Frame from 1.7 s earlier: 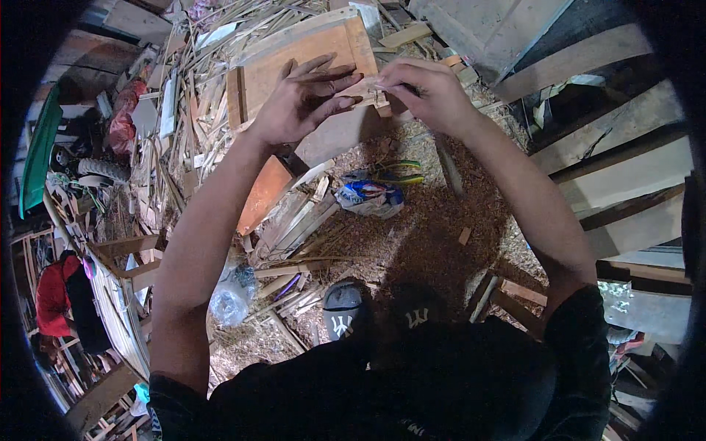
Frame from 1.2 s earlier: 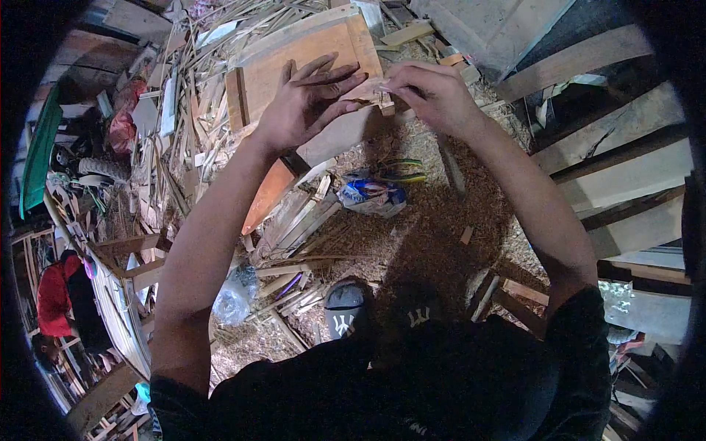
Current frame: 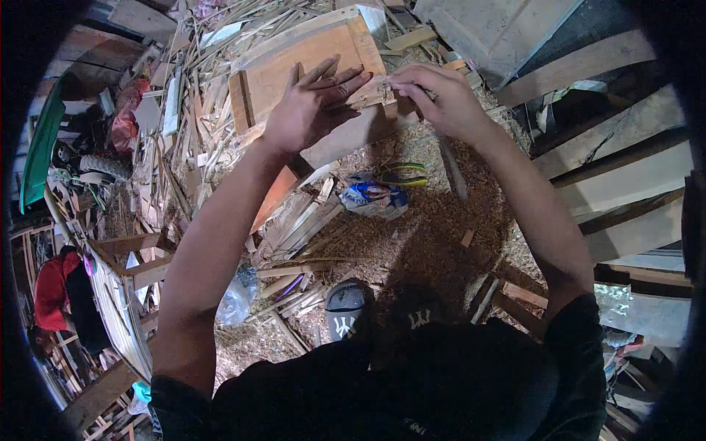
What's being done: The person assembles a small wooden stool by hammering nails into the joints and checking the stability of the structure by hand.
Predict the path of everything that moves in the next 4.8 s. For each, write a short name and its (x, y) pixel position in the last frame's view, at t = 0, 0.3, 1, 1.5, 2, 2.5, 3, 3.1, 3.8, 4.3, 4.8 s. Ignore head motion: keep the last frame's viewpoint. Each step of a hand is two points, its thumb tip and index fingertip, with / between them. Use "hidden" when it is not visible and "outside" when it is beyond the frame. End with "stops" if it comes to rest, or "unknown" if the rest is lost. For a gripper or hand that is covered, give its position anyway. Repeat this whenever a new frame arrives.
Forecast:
wooden-handled hammer: (449, 158) (449, 158) (449, 158) (449, 158) (449, 158) hidden hidden hidden (443, 119) (472, 100) (443, 103)
right hand: (402, 84)/(394, 75) (400, 86)/(396, 77) (396, 89)/(392, 81) (403, 95)/(398, 86) (395, 120)/(395, 86) (386, 111)/(389, 98) (387, 113)/(389, 96) (388, 112)/(390, 94) (444, 144)/(452, 139) (497, 127)/(488, 109) (497, 150)/(475, 111)

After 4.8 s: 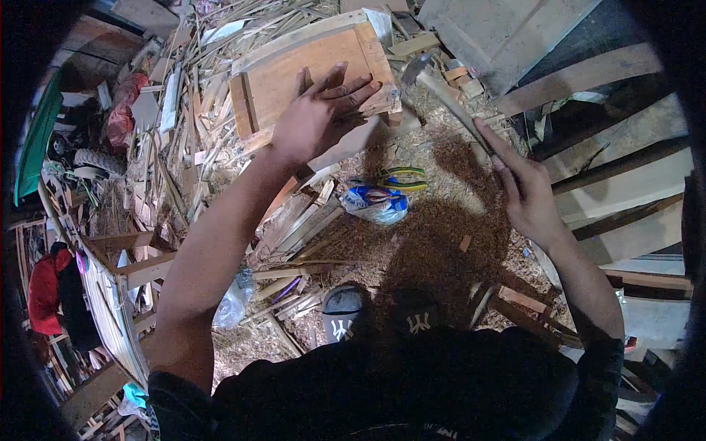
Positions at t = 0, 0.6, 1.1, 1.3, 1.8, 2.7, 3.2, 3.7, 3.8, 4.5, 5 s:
wooden-handled hammer: (457, 111) (453, 113) (448, 118) (454, 105) (484, 90) (494, 90) (477, 93) (462, 146) (454, 148) (464, 162) (464, 162)
right hand: (499, 158)/(480, 119) (495, 159)/(476, 118) (495, 164)/(478, 124) (497, 156)/(478, 114) (507, 156)/(494, 109) (510, 151)/(503, 106) (498, 148)/(490, 103) (480, 164)/(477, 153) (473, 160)/(472, 147) (394, 108)/(401, 98) (390, 106)/(396, 101)

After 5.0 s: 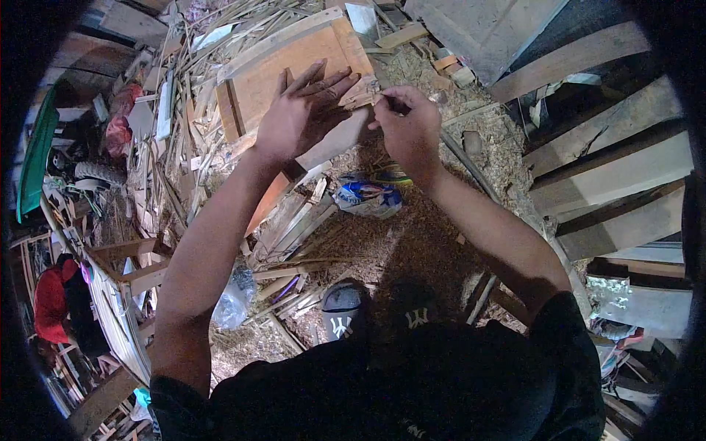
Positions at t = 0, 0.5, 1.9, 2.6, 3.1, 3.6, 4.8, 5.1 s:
left hand: (347, 112)/(358, 70) (342, 113)/(353, 73) (338, 120)/(352, 79) (334, 120)/(349, 82) (332, 122)/(346, 82) stops
right hand: (375, 100)/(381, 94) (394, 148)/(396, 143) (388, 164)/(383, 156) (390, 150)/(384, 142) (399, 102)/(398, 90) (383, 81)/(381, 74) (379, 78)/(382, 73) (377, 80)/(380, 75)

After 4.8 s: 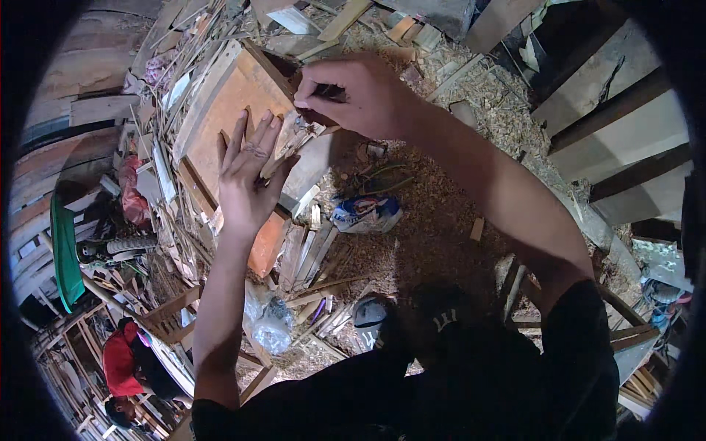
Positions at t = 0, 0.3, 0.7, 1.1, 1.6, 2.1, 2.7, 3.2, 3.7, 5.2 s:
wooden-handled hammer: (456, 137) (456, 137) (456, 137) (456, 137) (456, 137) (456, 137) (435, 114) (397, 77) (374, 79) (465, 198)
left hand: (285, 157)/(283, 115) (285, 158)/(281, 115) (289, 158)/(284, 116) (290, 161)/(284, 117) (291, 164)/(286, 118) (291, 172)/(287, 127) (295, 176)/(291, 129) (295, 162)/(289, 117) (298, 157)/(295, 116) (298, 146)/(290, 108)
right hand: (303, 101)/(306, 93) (303, 104)/(305, 95) (303, 107)/(305, 98) (302, 110)/(305, 100) (309, 97)/(299, 95) (423, 104)/(419, 88) (464, 132)/(460, 111) (462, 112)/(427, 65) (465, 116)/(396, 65) (457, 197)/(440, 184)

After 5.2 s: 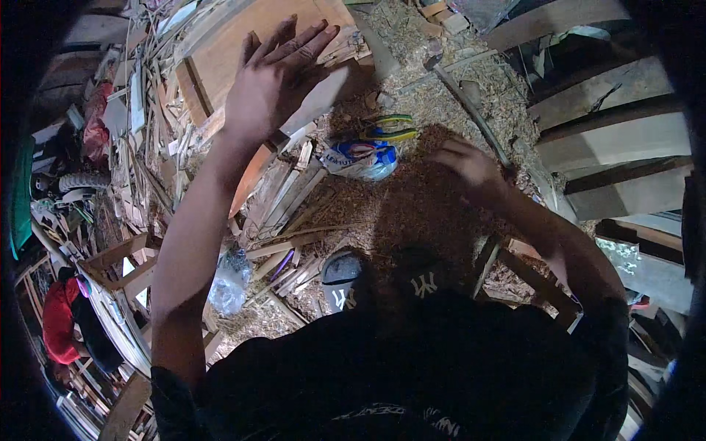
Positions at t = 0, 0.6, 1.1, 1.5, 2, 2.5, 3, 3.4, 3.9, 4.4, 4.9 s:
small metal nail: hidden hidden (415, 140) (427, 67) (363, 13) (355, 24) (351, 31) (365, 32) (364, 31) (363, 34) (361, 38)
left hand: (325, 68)/(337, 28) (326, 70)/(337, 27) (325, 72)/(337, 28) (323, 71)/(337, 27) (322, 68)/(335, 22) (320, 63)/(332, 16) stops
right hand: (449, 163)/(436, 148) (432, 194)/(418, 185) (418, 140)/(421, 138) (430, 74)/(430, 70) (376, 16)/(371, 7) (367, 24)/(363, 17) (366, 31)/(364, 24) (377, 36)/(376, 26) (376, 37)/(373, 29) (378, 44)/(370, 32) (378, 45)/(373, 36)

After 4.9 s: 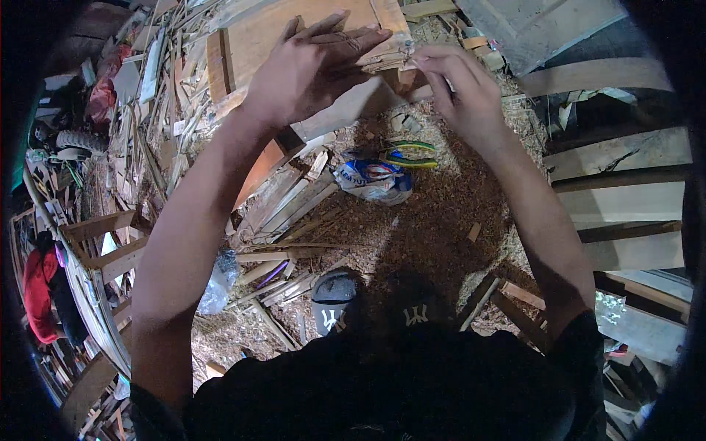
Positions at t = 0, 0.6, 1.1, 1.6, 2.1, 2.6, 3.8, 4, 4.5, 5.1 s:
small metal nail: (410, 56) hidden hidden hidden hidden hidden hidden hidden (426, 41) (404, 35)
left hand: (363, 75)/(382, 27) (356, 74)/(382, 32) (362, 73)/(376, 26) (360, 73)/(373, 32) (358, 78)/(380, 29) (360, 80)/(391, 33) (282, 75)/(288, 60) (272, 86)/(279, 68) (274, 93)/(278, 73) (271, 94)/(275, 69)
right hand: (425, 68)/(424, 58) (448, 63)/(442, 53) (398, 77)/(410, 69) (396, 79)/(409, 73) (438, 72)/(431, 57) (429, 81)/(425, 68) (410, 51)/(410, 38) (423, 38)/(424, 32) (434, 36)/(438, 27) (414, 37)/(417, 29)

